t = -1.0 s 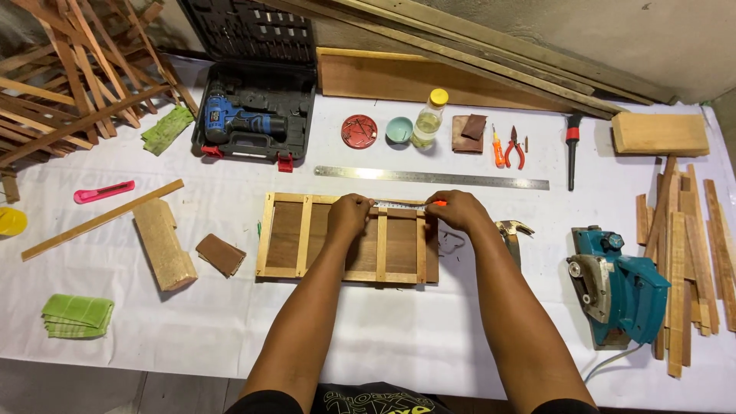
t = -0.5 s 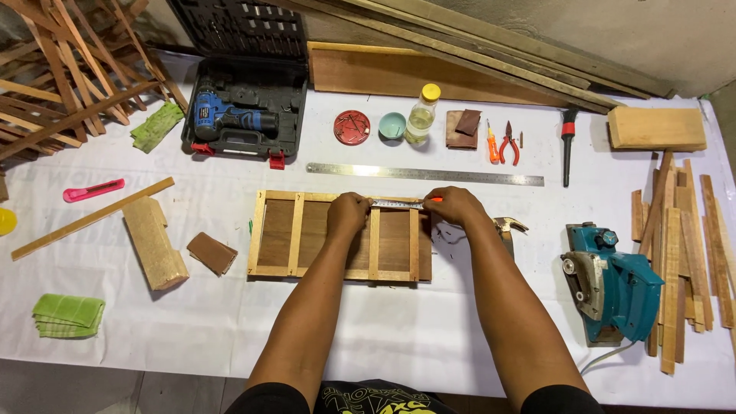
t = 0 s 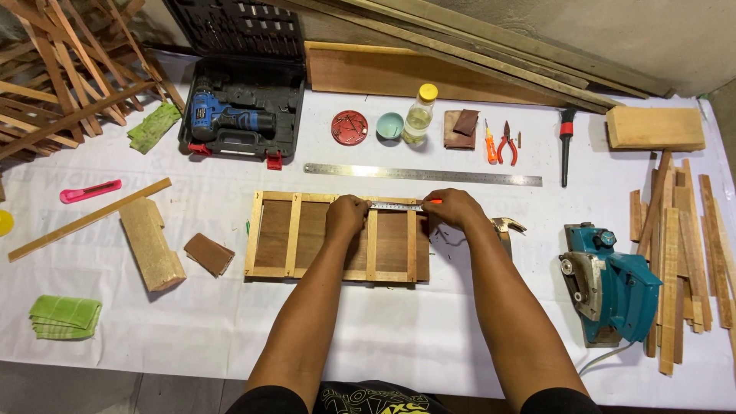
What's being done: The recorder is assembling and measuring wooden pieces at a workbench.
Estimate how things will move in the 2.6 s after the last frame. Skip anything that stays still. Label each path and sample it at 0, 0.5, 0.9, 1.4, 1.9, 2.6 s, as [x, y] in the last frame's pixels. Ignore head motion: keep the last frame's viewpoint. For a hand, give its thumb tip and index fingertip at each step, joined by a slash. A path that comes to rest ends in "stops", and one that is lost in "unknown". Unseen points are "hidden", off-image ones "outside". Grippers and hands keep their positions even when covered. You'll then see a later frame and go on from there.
small orange tape measure: [434, 202] [432, 203] [423, 215] [424, 270] [439, 273] [358, 244]
left hand: [370, 202]/[365, 211] [367, 203]/[365, 212] [377, 217]/[372, 223] [362, 271]/[354, 276] [367, 275]/[358, 279] [343, 242]/[340, 248]
right hand: [424, 207]/[427, 204] [423, 210]/[423, 205] [413, 222]/[414, 217] [413, 280]/[412, 271] [428, 279]/[426, 272] [346, 261]/[346, 231]

